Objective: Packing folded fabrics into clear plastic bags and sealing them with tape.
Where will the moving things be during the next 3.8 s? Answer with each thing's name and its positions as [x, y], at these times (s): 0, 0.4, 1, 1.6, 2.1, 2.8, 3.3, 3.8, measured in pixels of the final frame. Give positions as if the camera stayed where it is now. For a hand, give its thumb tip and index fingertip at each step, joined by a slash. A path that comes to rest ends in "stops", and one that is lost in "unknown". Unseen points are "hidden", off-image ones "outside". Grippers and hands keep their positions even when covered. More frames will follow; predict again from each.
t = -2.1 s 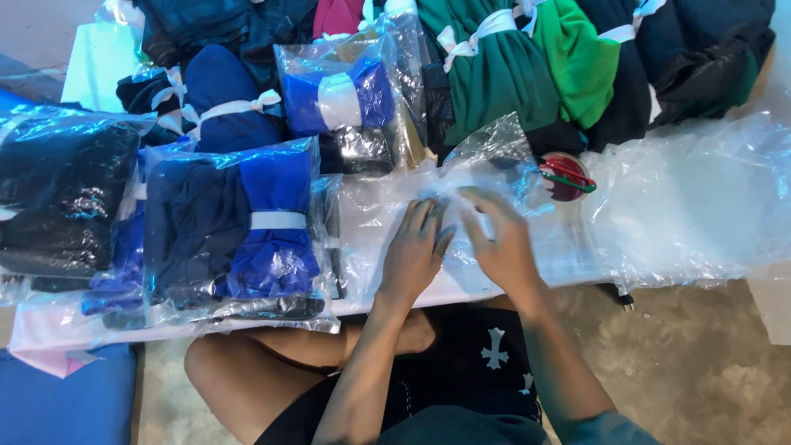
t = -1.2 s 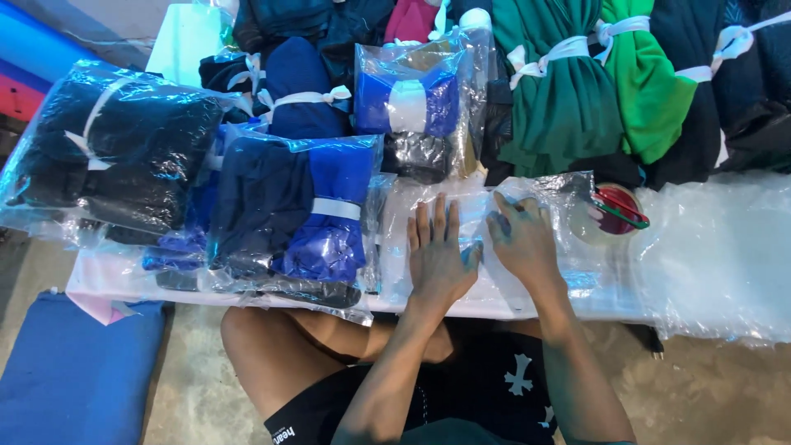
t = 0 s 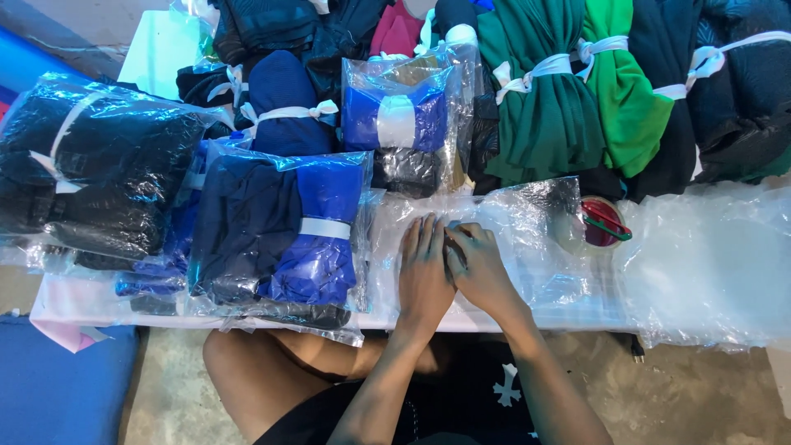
navy fabric bundle tied with a white strip: [287, 109] [287, 109] [287, 109] [287, 109] [281, 102] [280, 71] [386, 70] [527, 245]
clear plastic bag: [482, 247] [482, 249] [476, 257] [466, 252] [466, 252] [466, 252] [466, 252] [460, 258]
left hand: [449, 258]/[442, 223] [444, 247]/[444, 226] [456, 279]/[446, 221] [375, 181]/[364, 158] [287, 134]/[266, 122] [290, 113]/[241, 48] [391, 116]/[359, 46] [466, 235]/[470, 217]
right hand: [447, 248]/[440, 232] [438, 246]/[435, 236] [451, 240]/[438, 231] [392, 186]/[387, 180] [286, 123]/[302, 118] [287, 123]/[281, 92] [435, 123]/[431, 104] [550, 244]/[543, 220]

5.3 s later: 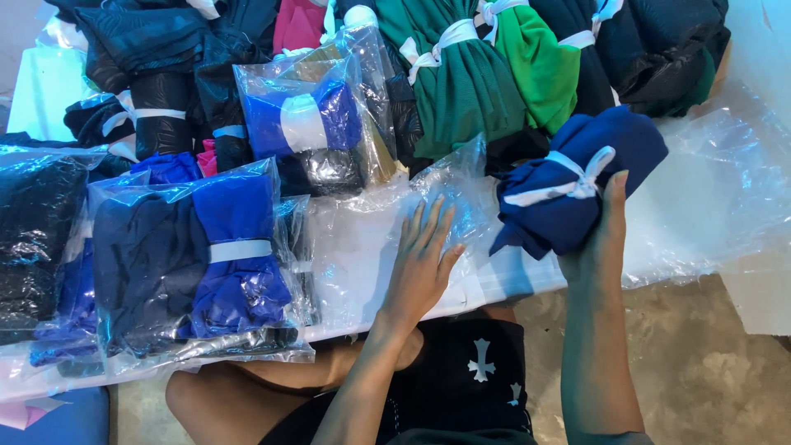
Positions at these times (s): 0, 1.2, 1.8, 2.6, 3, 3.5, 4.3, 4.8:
navy fabric bundle tied with a white strip: [578, 182] [579, 188] [547, 181] [543, 178] [548, 171] [530, 168] [498, 183] [476, 200]
clear plastic bag: [408, 222] [407, 225] [405, 225] [404, 226] [408, 229] [407, 230] [401, 229] [398, 238]
left hand: [463, 244]/[455, 206] [461, 241]/[454, 206] [458, 241]/[452, 206] [459, 240]/[451, 205] [467, 250]/[458, 212] [480, 260]/[462, 214] [469, 248]/[440, 206] [485, 247]/[446, 189]
right hand: [628, 170]/[593, 149] [613, 150]/[615, 129] [606, 148]/[561, 133] [601, 147]/[543, 148] [553, 156]/[585, 139] [511, 170]/[564, 117] [496, 195]/[547, 147] [496, 215]/[518, 171]

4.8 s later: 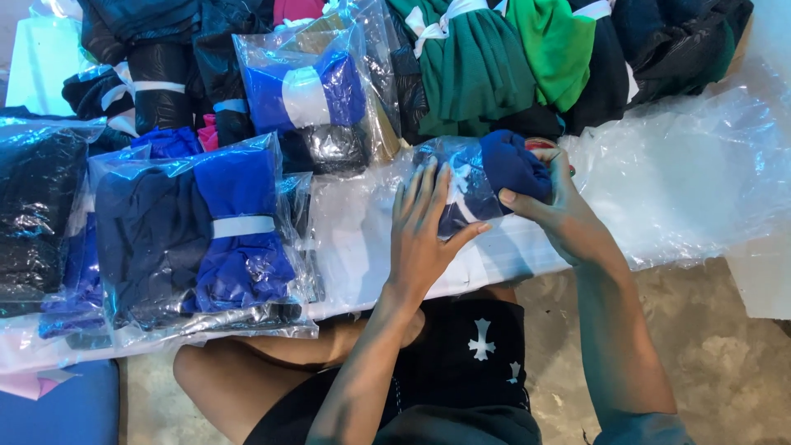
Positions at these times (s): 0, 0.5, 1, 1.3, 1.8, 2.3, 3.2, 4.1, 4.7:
navy fabric bundle tied with a white strip: [482, 177] [465, 196] [463, 218] [460, 218] [450, 214] [456, 219] [464, 215] [452, 207] [461, 203]
clear plastic bag: [402, 216] [408, 219] [409, 227] [415, 226] [414, 223] [414, 225] [415, 227] [410, 221] [409, 223]
left hand: [489, 227]/[450, 166] [492, 239]/[463, 183] [494, 265]/[464, 187] [501, 256]/[475, 182] [497, 239]/[474, 180] [494, 245]/[464, 186] [486, 242]/[462, 176] [466, 223]/[440, 159] [469, 231]/[436, 163]
right hand: [501, 194]/[525, 149] [504, 200]/[513, 162] [483, 218]/[493, 181] [496, 239]/[496, 184] [486, 236]/[472, 220] [493, 236]/[487, 197] [500, 179]/[494, 206] [474, 220]/[466, 172] [486, 171]/[504, 148]

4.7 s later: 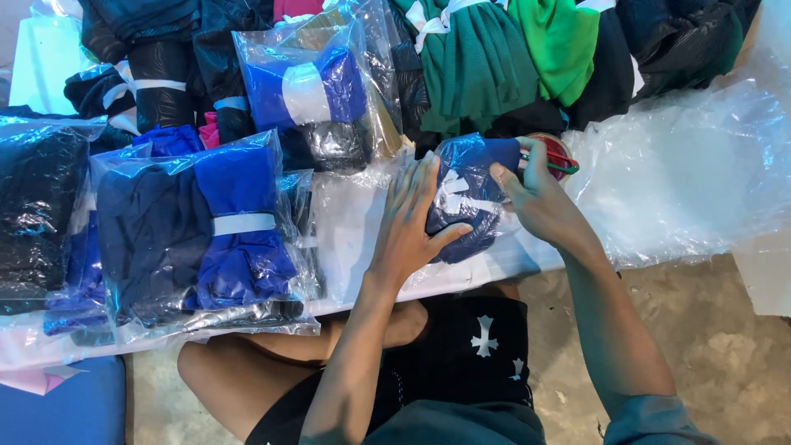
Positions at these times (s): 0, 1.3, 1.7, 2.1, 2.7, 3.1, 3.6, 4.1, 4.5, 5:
left hand: [472, 226]/[439, 157] [463, 157]/[447, 135] [472, 153]/[469, 146] [465, 144]/[468, 140] [465, 142]/[472, 136] [458, 161]/[464, 141] [457, 152]/[459, 130] [474, 142]/[484, 112] [479, 148]/[448, 154] [492, 140]/[474, 158]
right hand: [490, 166]/[508, 143] [495, 157]/[496, 147] [494, 170]/[486, 155] [484, 175]/[472, 154] [469, 201]/[482, 163] [458, 214]/[482, 161] [465, 217]/[468, 157] [469, 212]/[458, 183] [475, 211]/[469, 175] [471, 217]/[459, 181]

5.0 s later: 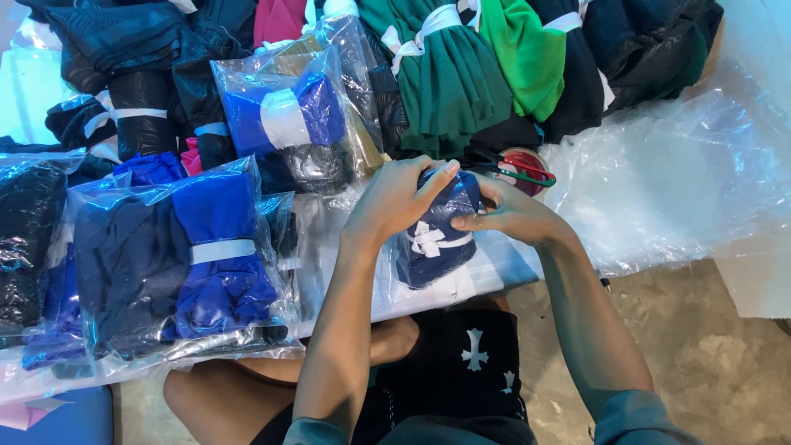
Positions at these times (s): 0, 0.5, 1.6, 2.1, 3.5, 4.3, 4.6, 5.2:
navy fabric bundle tied with a white strip: [439, 229] [431, 231] [421, 247] [417, 251] [415, 252] [409, 253] [398, 255] [383, 260]
clear plastic bag: [399, 239] [395, 242] [397, 249] [401, 250] [409, 250] [415, 248] [414, 250] [405, 253]
left hand: [463, 161]/[450, 177] [466, 160]/[445, 188] [476, 233]/[444, 194] [443, 231]/[418, 190] [445, 228]/[429, 188] [449, 239]/[431, 196] [458, 241]/[431, 198] [426, 234]/[405, 203]
right hand: [447, 236]/[435, 200] [433, 225]/[426, 202] [465, 254]/[458, 247] [453, 246]/[441, 221] [449, 215]/[449, 228] [457, 229]/[441, 232] [500, 237]/[440, 238] [451, 244]/[426, 260]

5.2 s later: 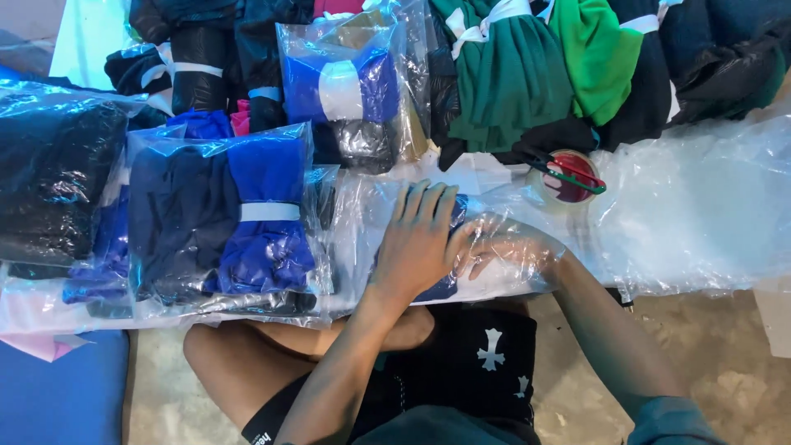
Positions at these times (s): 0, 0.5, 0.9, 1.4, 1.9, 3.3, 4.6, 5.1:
navy fabric bundle tied with a white strip: [421, 245] [407, 240] [417, 239] [406, 235] [411, 245] [413, 237] [385, 232] [382, 235]
clear plastic bag: [445, 241] [447, 235] [456, 237] [458, 235] [464, 242] stops
left hand: [474, 224]/[457, 190] [448, 210]/[439, 180] [470, 215]/[460, 184] [462, 207]/[457, 179] [461, 222]/[446, 190] [478, 207]/[458, 185] [492, 187]/[459, 199] [461, 184]/[435, 190]
right hand: [491, 239]/[461, 252] [467, 232]/[452, 202] [475, 247]/[457, 221] [480, 250]/[448, 215] [480, 236]/[465, 200] [488, 202]/[485, 213] [420, 251]/[424, 248] [427, 242]/[418, 238]

